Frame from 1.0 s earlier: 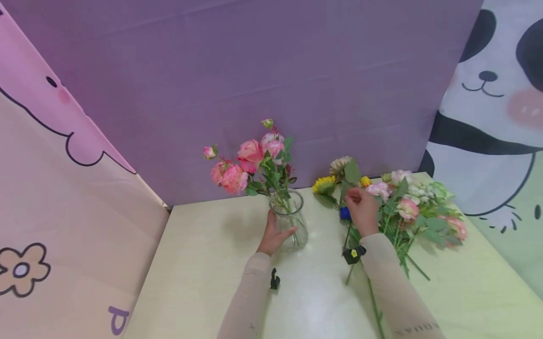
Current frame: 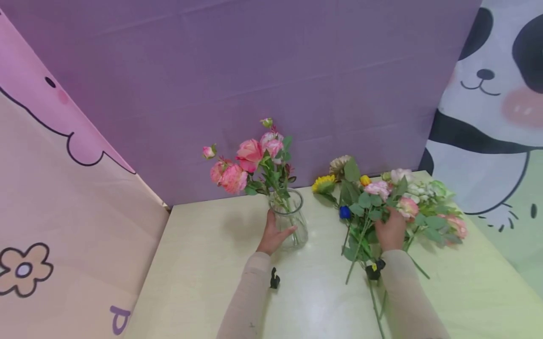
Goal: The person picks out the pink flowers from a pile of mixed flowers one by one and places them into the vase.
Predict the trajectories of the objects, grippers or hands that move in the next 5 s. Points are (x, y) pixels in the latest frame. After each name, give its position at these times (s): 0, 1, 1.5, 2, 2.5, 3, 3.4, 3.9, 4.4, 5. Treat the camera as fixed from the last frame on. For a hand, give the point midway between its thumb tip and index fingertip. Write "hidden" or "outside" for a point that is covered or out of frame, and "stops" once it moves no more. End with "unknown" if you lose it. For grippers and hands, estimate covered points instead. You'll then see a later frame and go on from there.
pale pink single rose: (400, 177) (400, 177) (401, 181) (394, 173) (388, 164) (380, 150) (380, 136) (381, 116) (378, 103) (358, 105)
right hand: (385, 212) (388, 221) (386, 222) (381, 215) (374, 206) (362, 196) (355, 183) (347, 164) (338, 151) (321, 157)

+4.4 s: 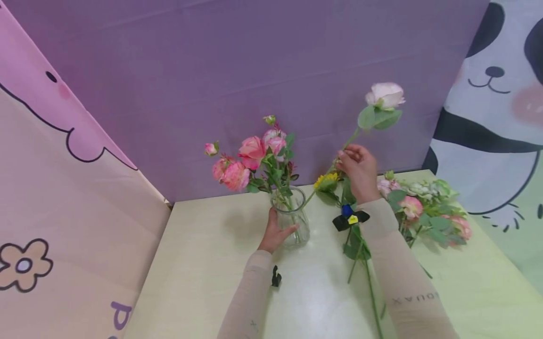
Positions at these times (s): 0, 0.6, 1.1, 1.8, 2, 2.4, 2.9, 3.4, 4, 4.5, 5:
pale pink single rose: (384, 101) (362, 103) (332, 117) (297, 132) (292, 136) (282, 140) stops
right hand: (342, 150) (325, 155) (308, 171) (293, 186) (291, 190) (289, 193) (288, 195) (287, 194) (303, 187) (332, 187) (356, 204)

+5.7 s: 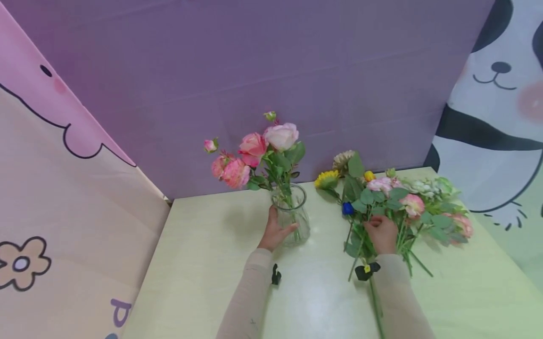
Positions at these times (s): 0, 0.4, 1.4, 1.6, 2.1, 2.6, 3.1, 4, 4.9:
light pink peony stem with bud: (380, 189) (380, 189) (377, 187) (376, 184) (372, 173) (366, 163) (364, 136) (351, 103) (344, 113)
right hand: (369, 221) (369, 226) (363, 225) (363, 221) (357, 213) (349, 204) (342, 180) (325, 152) (318, 159)

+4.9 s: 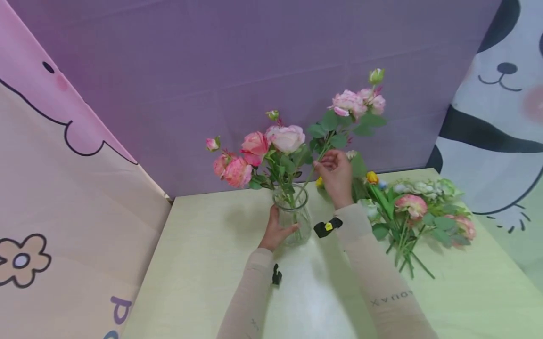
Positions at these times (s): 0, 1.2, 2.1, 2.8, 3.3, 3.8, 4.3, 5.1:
light pink peony stem with bud: (348, 113) (313, 141) (297, 148) (293, 152) (299, 154) (310, 155) (316, 156) (316, 156)
right hand: (321, 159) (298, 185) (293, 193) (292, 196) (295, 192) (302, 188) (329, 193) (395, 221)

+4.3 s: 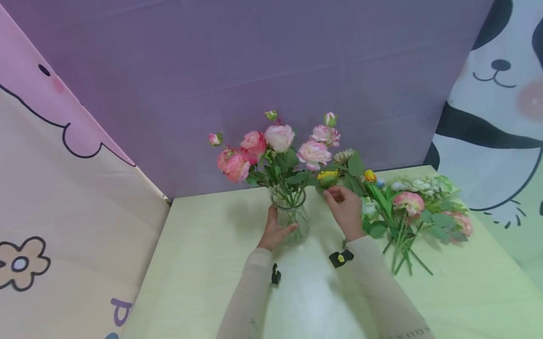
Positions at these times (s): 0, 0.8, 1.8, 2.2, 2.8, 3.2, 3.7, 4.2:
coral pink peony stem with bud: (420, 214) (420, 214) (420, 214) (419, 215) (420, 214) (421, 209) (400, 186) (374, 166)
right hand: (327, 192) (393, 219) (404, 252) (396, 261) (397, 260) (393, 255) (376, 237) (356, 222)

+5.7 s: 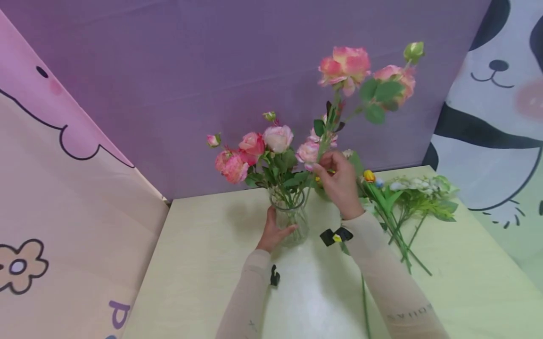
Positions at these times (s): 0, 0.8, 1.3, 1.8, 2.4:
coral pink peony stem with bud: (352, 89) (326, 95) (303, 117) (292, 140) (278, 153)
right hand: (317, 165) (298, 162) (289, 178) (284, 193) (281, 203)

